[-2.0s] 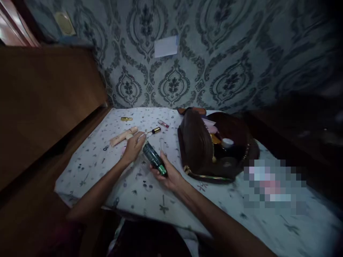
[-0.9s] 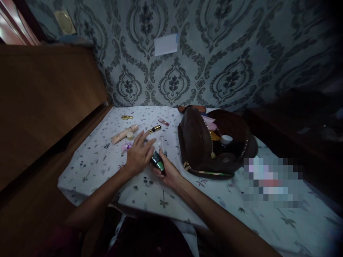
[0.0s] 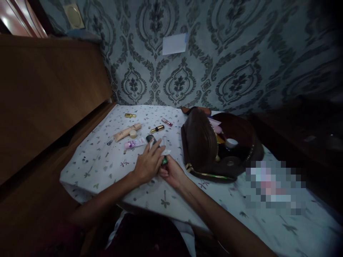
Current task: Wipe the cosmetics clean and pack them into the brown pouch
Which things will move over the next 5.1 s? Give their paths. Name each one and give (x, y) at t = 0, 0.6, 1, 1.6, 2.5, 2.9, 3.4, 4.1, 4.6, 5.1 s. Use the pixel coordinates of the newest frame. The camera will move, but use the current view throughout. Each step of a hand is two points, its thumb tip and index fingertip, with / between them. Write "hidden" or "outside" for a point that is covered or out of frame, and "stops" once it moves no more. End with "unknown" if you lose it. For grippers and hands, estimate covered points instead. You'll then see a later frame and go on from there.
dark green bottle: (157, 151) (149, 151) (154, 151) (147, 150) (148, 150) (147, 150) (151, 144) (162, 154) outside (298, 120)
white wipe: (152, 143) (138, 131) (148, 138) (136, 132) (135, 133) (136, 130) (142, 138) (138, 144) (202, 155) (214, 160)
left hand: (161, 154)/(164, 147) (141, 129)/(143, 129) (149, 141)/(151, 136) (140, 130)/(141, 127) (137, 129)/(141, 132) (138, 127)/(139, 131) (147, 137)/(146, 138) (149, 137)/(147, 140) (201, 155)/(214, 147) (196, 155)/(227, 149)
right hand: (159, 150)/(161, 161) (152, 156)/(152, 158) (156, 151)/(159, 157) (151, 157)/(152, 161) (153, 155)/(151, 160) (150, 158)/(151, 162) (153, 156)/(152, 158) (168, 164)/(167, 155) outside (304, 115)/(292, 108)

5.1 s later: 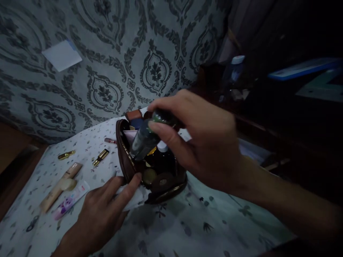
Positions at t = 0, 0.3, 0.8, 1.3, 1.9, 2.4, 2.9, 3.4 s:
dark green bottle: (147, 136) (131, 146) (127, 145) (129, 144) (132, 145) stops
left hand: (118, 198)/(141, 174) (117, 198)/(140, 172) (118, 196)/(139, 173) (118, 196)/(138, 174) (117, 199)/(138, 173) (116, 198)/(138, 173) (122, 199)/(135, 173) (94, 164)/(97, 152)
right hand: (152, 122)/(144, 114) (125, 138)/(124, 136) (124, 146)/(124, 143) (129, 148)/(127, 145) (131, 151)/(124, 141) (131, 152)/(124, 151) (136, 153)/(121, 140) (96, 230)/(90, 235)

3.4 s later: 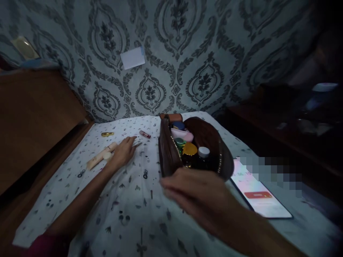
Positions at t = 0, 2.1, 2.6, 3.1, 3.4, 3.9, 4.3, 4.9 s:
white wipe: hidden (131, 178) (129, 171) (124, 167) (128, 172) (124, 167) (125, 172) (123, 169)
small black and gold bottle: hidden hidden hidden (135, 173) (137, 172) (141, 168) (143, 170) (143, 169)
left hand: (134, 147)/(137, 139) (139, 181)/(142, 173) (135, 174)/(137, 178) (132, 157)/(133, 160) (135, 161)/(137, 163) (128, 164)/(133, 161) (129, 162)/(125, 172) (129, 165)/(129, 169)

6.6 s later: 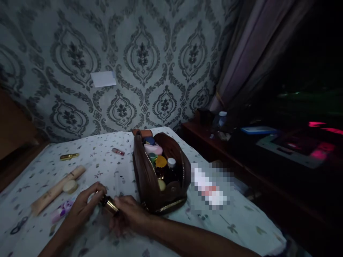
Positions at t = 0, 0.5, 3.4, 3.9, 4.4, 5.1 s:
white wipe: (98, 203) (108, 202) hidden hidden outside hidden
small black and gold bottle: (109, 204) hidden (159, 142) (162, 144) (165, 146) (165, 146)
left hand: (103, 189)/(103, 197) (119, 207)/(116, 178) unknown

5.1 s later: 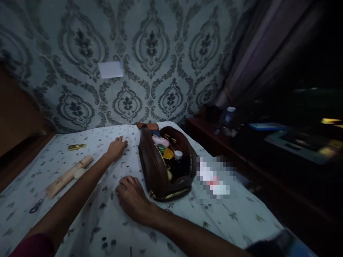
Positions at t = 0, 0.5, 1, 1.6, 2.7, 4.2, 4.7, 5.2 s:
white wipe: hidden hidden hidden (86, 223) (102, 199) (97, 196) (115, 199) (110, 194)
pink lip gloss tube: hidden hidden (111, 196) (115, 195) (118, 192) (114, 191) (123, 191) (122, 192)
left hand: (126, 145)/(126, 145) (123, 158)/(119, 158) unknown
right hand: (121, 195)/(118, 195) (121, 191)/(124, 179) (112, 212)/(107, 197) (117, 201)/(114, 198) (118, 202)/(116, 198) (118, 196)/(114, 194) (122, 195)/(120, 197) (122, 198)/(122, 198)

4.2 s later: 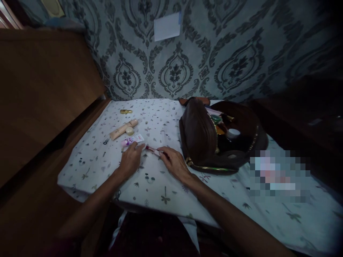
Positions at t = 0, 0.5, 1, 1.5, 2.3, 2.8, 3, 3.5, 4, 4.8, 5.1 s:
white wipe: (143, 148) (157, 155) (152, 151) (154, 153) (147, 146) (146, 145) (146, 144) (147, 147) (153, 151) (149, 146) (154, 153)
pink lip gloss tube: (154, 151) (161, 154) (160, 153) (157, 152) stops
left hand: (137, 151)/(144, 145) (149, 159)/(159, 151) (146, 158)/(155, 149) (145, 156)/(155, 148) (143, 152)/(150, 144) (141, 148)/(149, 142) (142, 148)/(148, 142) (142, 152)/(151, 144) (146, 155)/(156, 147) (144, 151)/(152, 144) (147, 157)/(158, 149)
right hand: (160, 153)/(156, 151) (163, 154)/(160, 155) (162, 156)/(162, 157) (161, 155)/(162, 158) (160, 156)/(160, 156) (160, 157)/(158, 153) (160, 157)/(157, 153) (160, 156)/(160, 156) stops

